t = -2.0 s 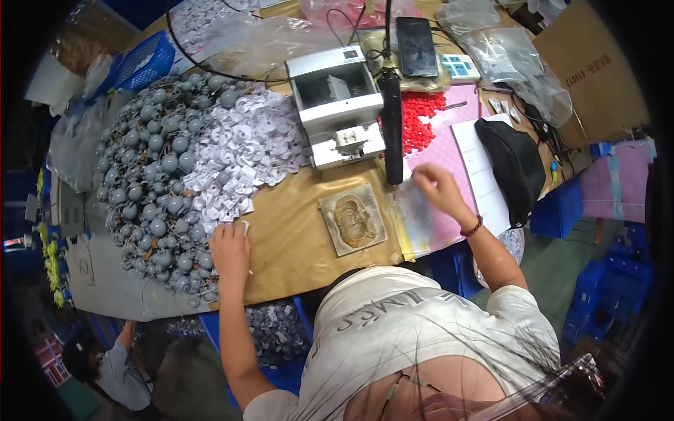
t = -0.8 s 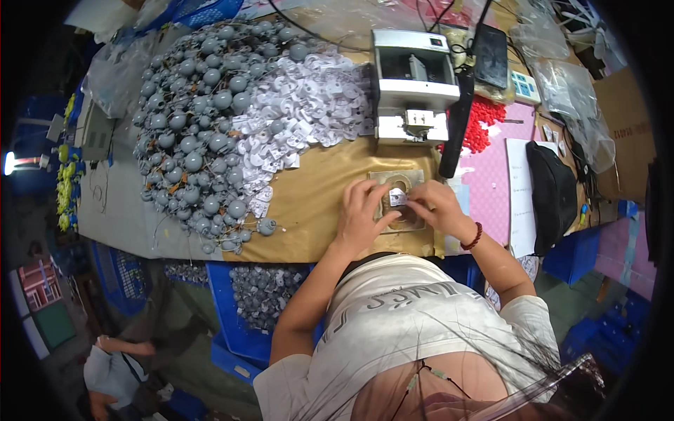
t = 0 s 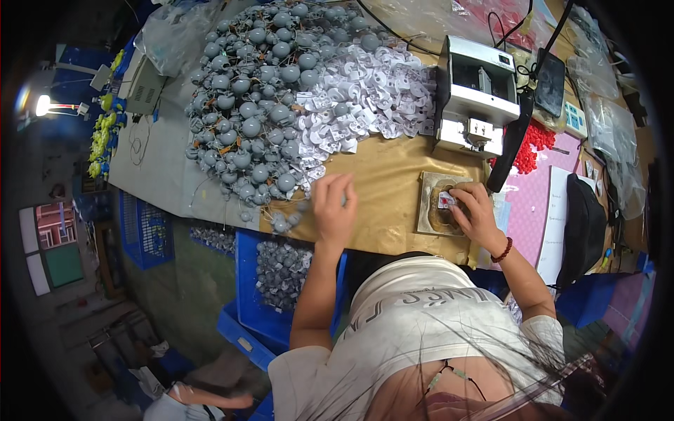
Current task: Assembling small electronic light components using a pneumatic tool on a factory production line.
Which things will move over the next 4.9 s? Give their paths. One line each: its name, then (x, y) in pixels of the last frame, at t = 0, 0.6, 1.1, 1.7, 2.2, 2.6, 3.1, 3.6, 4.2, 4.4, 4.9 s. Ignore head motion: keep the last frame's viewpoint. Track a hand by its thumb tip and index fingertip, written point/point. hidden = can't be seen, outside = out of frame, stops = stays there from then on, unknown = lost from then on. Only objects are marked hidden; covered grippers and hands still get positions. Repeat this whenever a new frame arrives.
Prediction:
black electric screwdriver: (513, 142) (513, 142) (513, 142) (513, 142) (513, 142) (513, 142) (513, 142) (513, 142) (574, 143) (546, 106) (508, 137)
grey ball toy part with cord: (343, 198) (406, 208) (427, 222) (426, 213) (431, 207) (433, 205) (445, 197) stops
left hand: (348, 187)/(349, 176) (421, 210)/(422, 197) (435, 241)/(438, 231) (432, 230)/(438, 217) (426, 221)/(441, 204) (427, 218)/(442, 204) (430, 217)/(440, 207) (440, 207)/(444, 191) stops
right hand: (454, 209)/(454, 194) (444, 206)/(433, 195) (453, 216)/(447, 205) (450, 223)/(445, 209) (477, 227)/(477, 208) (475, 202)/(485, 186) (450, 204)/(451, 181) (474, 181)/(491, 159) (527, 132)/(550, 107) (503, 105)/(523, 80) (468, 155)/(480, 118)

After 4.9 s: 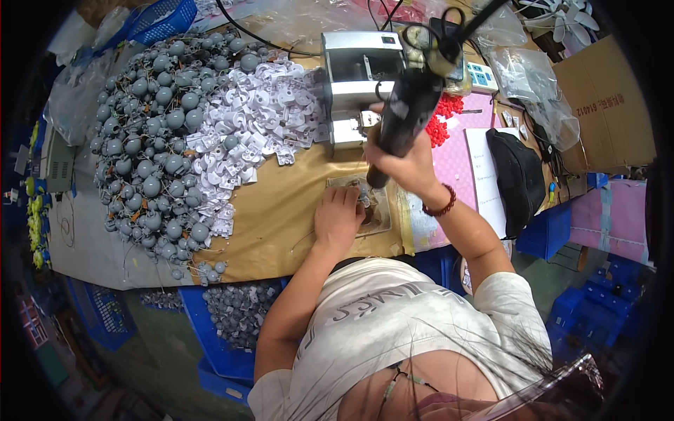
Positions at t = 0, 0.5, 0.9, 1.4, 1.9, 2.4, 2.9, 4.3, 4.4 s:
black electric screwdriver: (405, 118) (407, 150) (408, 207) (404, 204) (419, 117) (414, 114) stops
grey ball toy part with cord: (361, 198) (358, 197) (358, 197) (359, 197) (360, 198) (359, 201) (307, 242) hidden hidden
left hand: (358, 208)/(356, 193) (357, 206)/(356, 191) (358, 210)/(357, 192) (358, 210)/(356, 192) (358, 209)/(355, 193) (356, 211)/(353, 199) (306, 257)/(305, 244) (350, 220)/(343, 196) (335, 226)/(324, 205)
right hand: (366, 151)/(370, 108) (367, 180)/(368, 141) (368, 222)/(368, 193) (364, 215)/(366, 200) (417, 133)/(427, 114) (357, 173)/(353, 175) (412, 156)/(406, 162) (378, 198)/(376, 191) (370, 205)/(367, 198)

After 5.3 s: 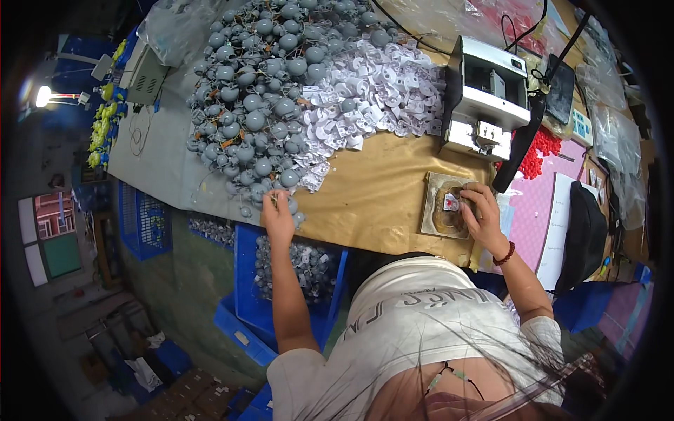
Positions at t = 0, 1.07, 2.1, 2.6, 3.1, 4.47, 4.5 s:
grey ball toy part with cord: hidden (281, 213) (291, 212) (441, 222) (437, 234) (438, 210) (438, 210)
grey ball toy part with cord: hidden (421, 144) (402, 146) stops
grey ball toy part with cord: hidden (392, 142) (350, 159) stops
left hand: (280, 194)/(282, 193) (374, 149)/(375, 138) (304, 207)/(293, 199) (442, 240)/(443, 207) (437, 243)/(435, 222) unknown
right hand: (463, 207)/(464, 195) (430, 172)/(425, 158) (462, 153)/(450, 128) (465, 222)/(456, 204) (455, 218)/(450, 206) (480, 231)/(476, 217) (480, 231)/(478, 215)

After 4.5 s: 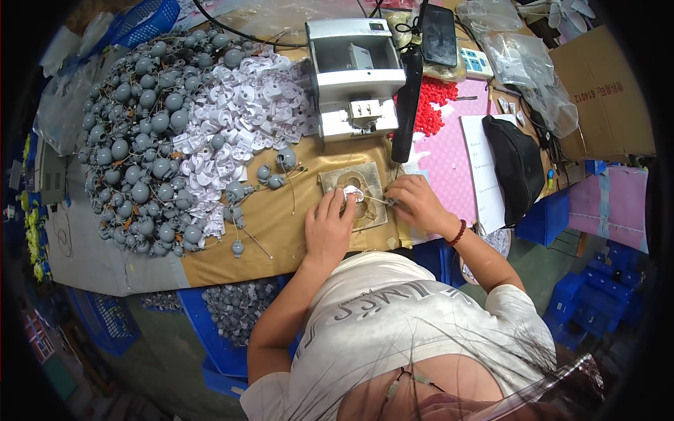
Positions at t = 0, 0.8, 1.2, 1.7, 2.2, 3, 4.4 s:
black electric screwdriver: (406, 105) (406, 105) (406, 105) (475, 106) (397, 46) (409, 156) (404, 96)
grey ball toy part with cord: (342, 208) (350, 191) (353, 188) (354, 188) (353, 189) (351, 192) (355, 196)
right hand: (398, 207)/(389, 194) (358, 194)/(363, 178) (370, 175)/(378, 150) (418, 114)/(445, 91) (354, 72)/(368, 48) (361, 180)/(365, 140) (354, 179)/(353, 174)

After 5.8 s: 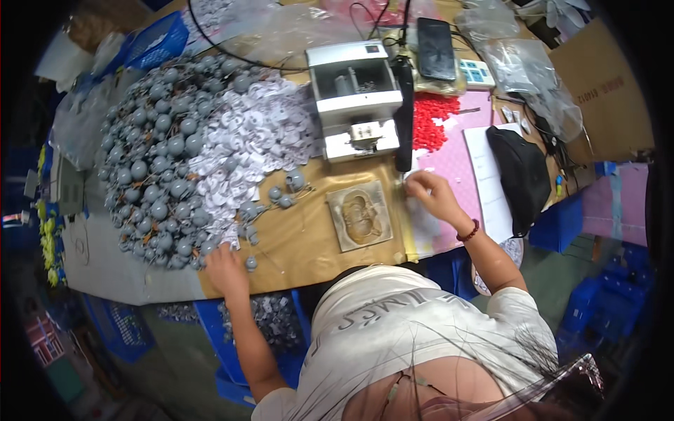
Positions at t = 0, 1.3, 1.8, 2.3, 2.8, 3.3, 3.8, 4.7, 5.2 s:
grey ball toy part with cord: (295, 181) (294, 179) (282, 218) (331, 231) (344, 226) (345, 220) (347, 219) (350, 215) (360, 207)
small white plastic housing: (229, 242) (358, 211) (358, 212) (356, 208) (356, 209) (356, 209) (360, 211) (356, 211) hidden
left hand: (232, 254)/(228, 245) (302, 184)/(285, 172) (291, 226)/(275, 208) (341, 244)/(326, 221) (355, 232)/(337, 217) (348, 234)/(356, 216) (350, 233)/(355, 220) (354, 230)/(357, 219) (359, 219)/(356, 205)
right hand: (411, 185)/(409, 183) (369, 222)/(366, 214) (365, 226)/(359, 211) (361, 226)/(354, 222) (372, 224)/(361, 215) (377, 232)/(366, 221) (401, 213)/(392, 200) (365, 213)/(358, 190) (402, 134)/(415, 112)

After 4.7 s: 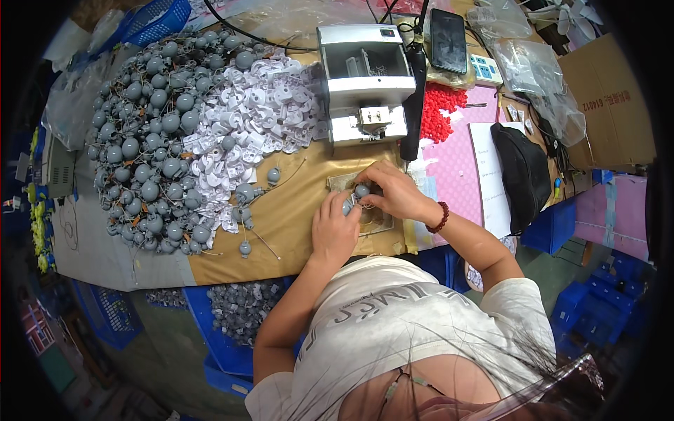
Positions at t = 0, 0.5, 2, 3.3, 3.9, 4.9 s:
black electric screwdriver: (413, 103) (413, 103) (411, 150) (419, 217) (429, 106) (415, 104)
grey ball toy part with cord: (351, 202) (361, 194) stops
left hand: (353, 218)/(357, 207) (359, 207)/(357, 192) stops
right hand: (366, 201)/(359, 177) (410, 122)/(424, 100) (365, 179)/(373, 124) (369, 218)/(378, 197) (417, 120)/(425, 104) (367, 151)/(359, 158)

